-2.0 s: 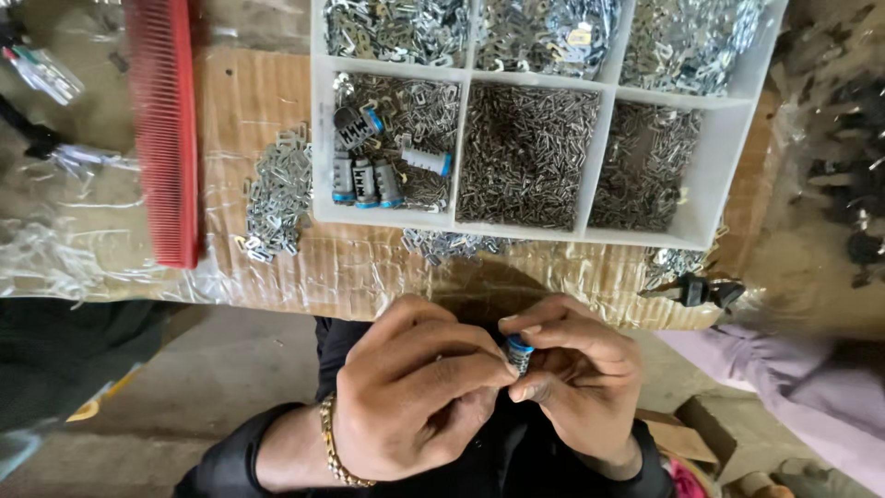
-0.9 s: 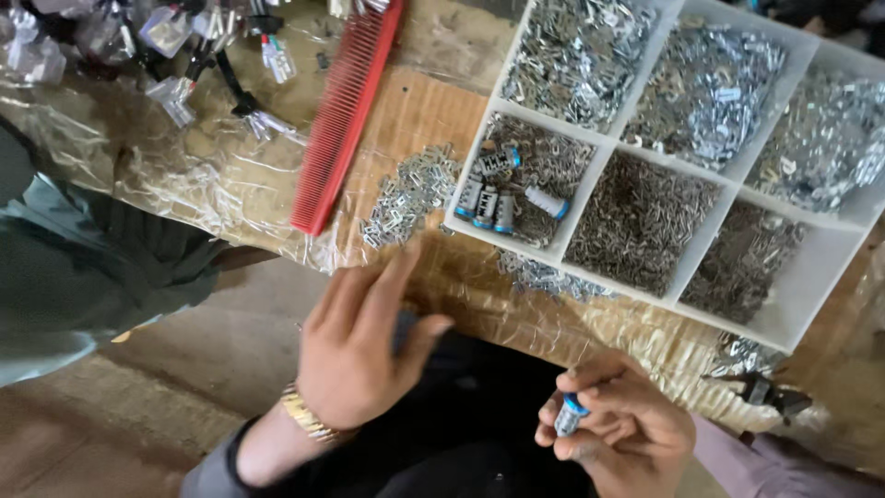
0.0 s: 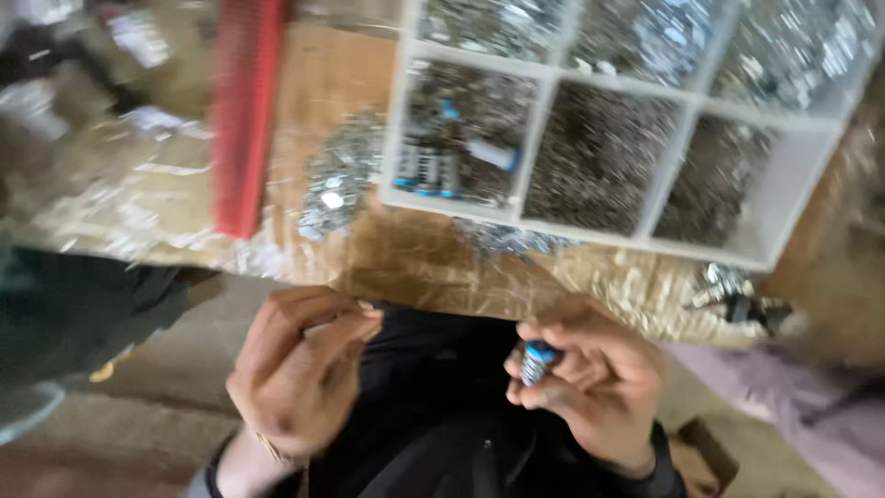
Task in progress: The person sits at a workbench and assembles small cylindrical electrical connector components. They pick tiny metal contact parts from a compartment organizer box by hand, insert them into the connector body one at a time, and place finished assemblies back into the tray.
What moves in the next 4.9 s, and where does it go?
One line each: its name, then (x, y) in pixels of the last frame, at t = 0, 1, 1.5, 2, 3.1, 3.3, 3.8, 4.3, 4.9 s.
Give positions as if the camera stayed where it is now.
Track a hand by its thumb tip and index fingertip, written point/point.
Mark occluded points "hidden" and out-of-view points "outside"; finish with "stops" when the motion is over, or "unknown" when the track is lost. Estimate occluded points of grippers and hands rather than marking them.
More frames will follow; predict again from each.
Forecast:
grey lock cylinder with blue cap: (536, 362) (794, 420) (514, 362) (531, 308) hidden hidden hidden hidden hidden
pair of black-headed keys on a ring: (748, 311) (793, 332) (434, 374) (442, 331) hidden hidden hidden hidden hidden
grey lock cylinder with blue cap: (492, 154) (492, 154) (492, 154) (492, 154) (701, 178) (678, 187) (661, 189) (624, 206) (653, 185)
left hand: (381, 323)/(394, 310) (749, 340)/(775, 303) (476, 400)/(459, 379) (402, 345)/(432, 293) (576, 210)/(596, 176) (603, 155)/(597, 133) (601, 182)/(617, 161) (615, 201)/(613, 181) (614, 157)/(606, 148)
right hand: (533, 382)/(551, 330) (795, 429)/(805, 407) (530, 358)/(517, 329) (520, 299)/(532, 230) (707, 206)/(723, 164) (665, 226)/(706, 147) (644, 221)/(699, 154) (621, 232)/(659, 190) (636, 213)/(686, 159)

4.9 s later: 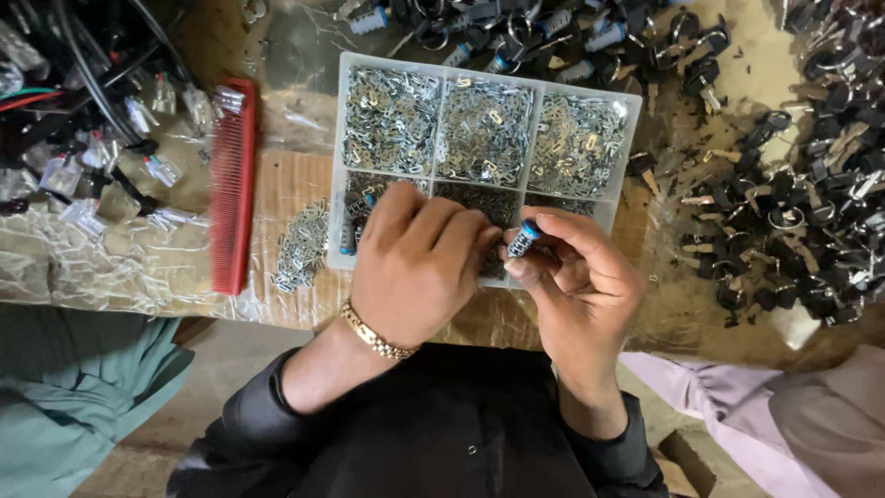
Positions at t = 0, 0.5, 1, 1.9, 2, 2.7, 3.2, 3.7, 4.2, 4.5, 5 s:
grey lock cylinder with blue cap: (524, 239) (517, 243) (506, 250) (511, 254) (510, 253) (519, 239) (512, 246) (520, 244) (511, 250) (518, 238) (521, 241)
left hand: (490, 224)/(481, 220) (488, 249)/(480, 236) (484, 252)/(473, 238) (498, 246)/(491, 238) (499, 253)/(492, 245) (478, 232)/(469, 225) (489, 245)/(481, 228) (492, 240)/(489, 232) (493, 243)/(473, 232) (466, 243)/(477, 222) (480, 225)/(479, 211)
right hand: (515, 260)/(538, 223) (512, 263)/(533, 228) (510, 266)/(519, 239) (503, 268)/(527, 242) (502, 268)/(529, 242) (511, 261)/(536, 221) (508, 265)/(529, 233) (515, 261)/(538, 225) (508, 264)/(528, 245) (510, 258)/(534, 223) (512, 261)/(540, 224)

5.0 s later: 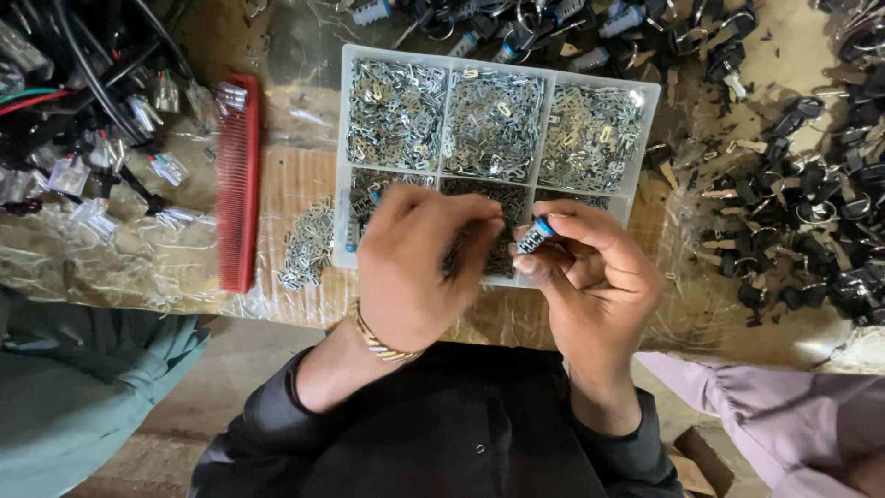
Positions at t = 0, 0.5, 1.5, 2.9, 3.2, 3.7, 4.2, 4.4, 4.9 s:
grey lock cylinder with blue cap: (534, 237) (536, 236) (536, 229) (534, 231) (525, 237) (527, 245) (564, 269) (591, 386) (589, 422)
left hand: (490, 221)/(489, 206) (481, 224)/(492, 196) (477, 235)/(489, 205) (493, 243)/(497, 224) (497, 248)/(494, 232) (501, 249)/(488, 243) (443, 253)/(451, 217) (389, 311)/(390, 292) (683, 132)/(682, 124)
right hand: (524, 257)/(553, 219) (523, 258)/(555, 220) (530, 250)/(554, 213) (520, 253)/(550, 214) (523, 252)/(540, 225) (517, 257)/(545, 234) (543, 293)/(583, 260) (578, 399)/(612, 373) (572, 432)/(604, 416)

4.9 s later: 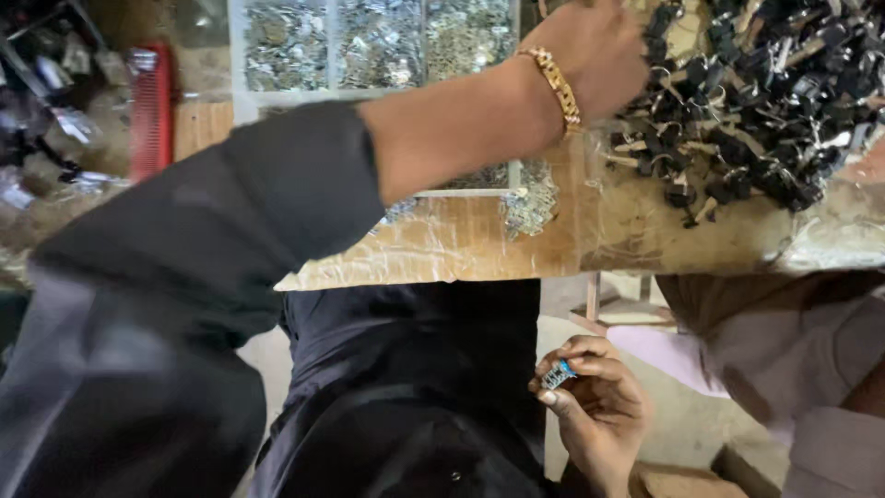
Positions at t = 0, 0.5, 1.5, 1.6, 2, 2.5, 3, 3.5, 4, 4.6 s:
grey lock cylinder with blue cap: (557, 373) (485, 345) (570, 335) (673, 349) (618, 267) (506, 330) (448, 350) (435, 328) (454, 324) (457, 323)
right hand: (543, 390)/(569, 362) (480, 364)/(503, 336) (585, 338)/(586, 295) (670, 322)/(664, 290) (609, 293)/(648, 263) (507, 358)/(516, 312) (443, 374)/(451, 324) (433, 353)/(441, 306) (456, 346)/(460, 298) (458, 344)/(460, 306)

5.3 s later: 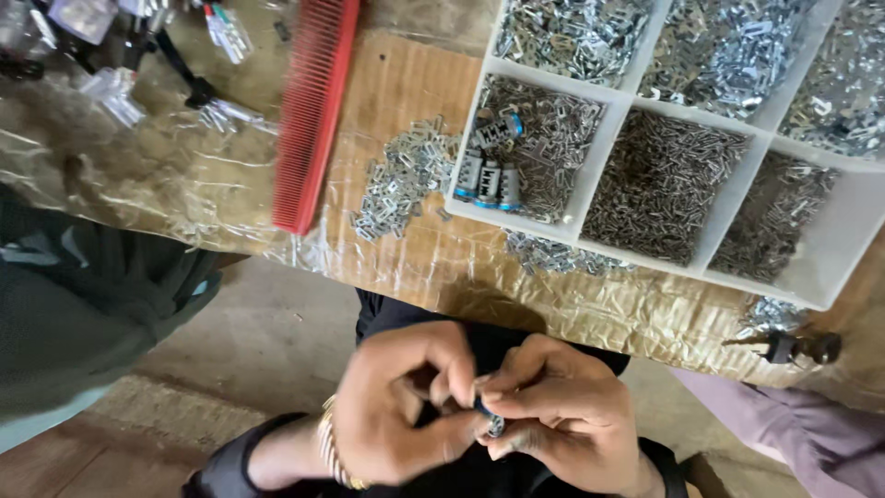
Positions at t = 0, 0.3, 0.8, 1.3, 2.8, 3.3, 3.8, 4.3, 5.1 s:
grey lock cylinder with blue cap: (491, 418) (559, 393) (631, 410) (557, 439) (615, 391) (594, 387) (689, 427) (700, 450) (702, 413)
left hand: (484, 412)/(477, 381) (463, 305)/(446, 251) (560, 397)/(573, 392) (539, 417)/(565, 403) (554, 365)/(581, 362) (586, 398)/(607, 397) (690, 370)/(760, 330) (620, 363)/(655, 349) (507, 330)/(531, 298)
right hand: (500, 423)/(497, 382) (555, 413)/(571, 367) (621, 429)/(644, 387) (567, 438)/(576, 406) (604, 413)/(633, 369) (586, 409)/(604, 366) (671, 450)/(701, 422) (689, 462)/(715, 433) (686, 435)/(729, 409)

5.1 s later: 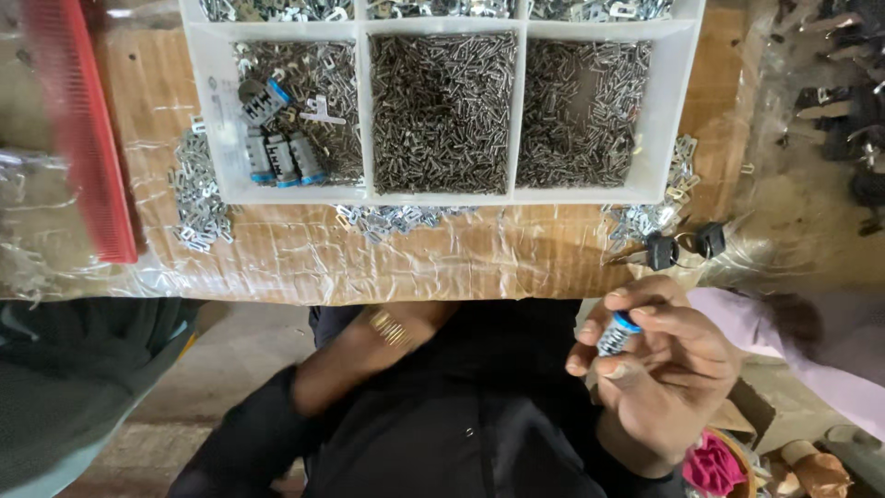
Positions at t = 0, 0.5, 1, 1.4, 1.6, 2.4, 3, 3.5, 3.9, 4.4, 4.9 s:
grey lock cylinder with blue cap: (617, 333) (519, 361) (515, 348) (485, 330) (498, 344) (505, 337) (435, 340) (486, 331) (476, 327) (487, 331) (498, 361)
left hand: (452, 297)/(467, 258) (450, 290)/(459, 255) (465, 264)/(466, 227) (444, 293)/(450, 260) (445, 307)/(451, 272) (488, 343)/(490, 330) (317, 280)/(261, 230) (344, 326)/(335, 296) (438, 349)/(436, 337) (465, 347)/(468, 335) (484, 395)/(511, 391)
right hand: (607, 360)/(639, 323) (515, 382)/(529, 340) (513, 368)/(525, 320) (485, 354)/(495, 302) (496, 363)/(505, 313) (507, 357)/(513, 312) (446, 365)/(433, 309) (485, 364)/(491, 302) (474, 352)/(481, 303) (486, 357)/(493, 306) (513, 396)/(504, 350)

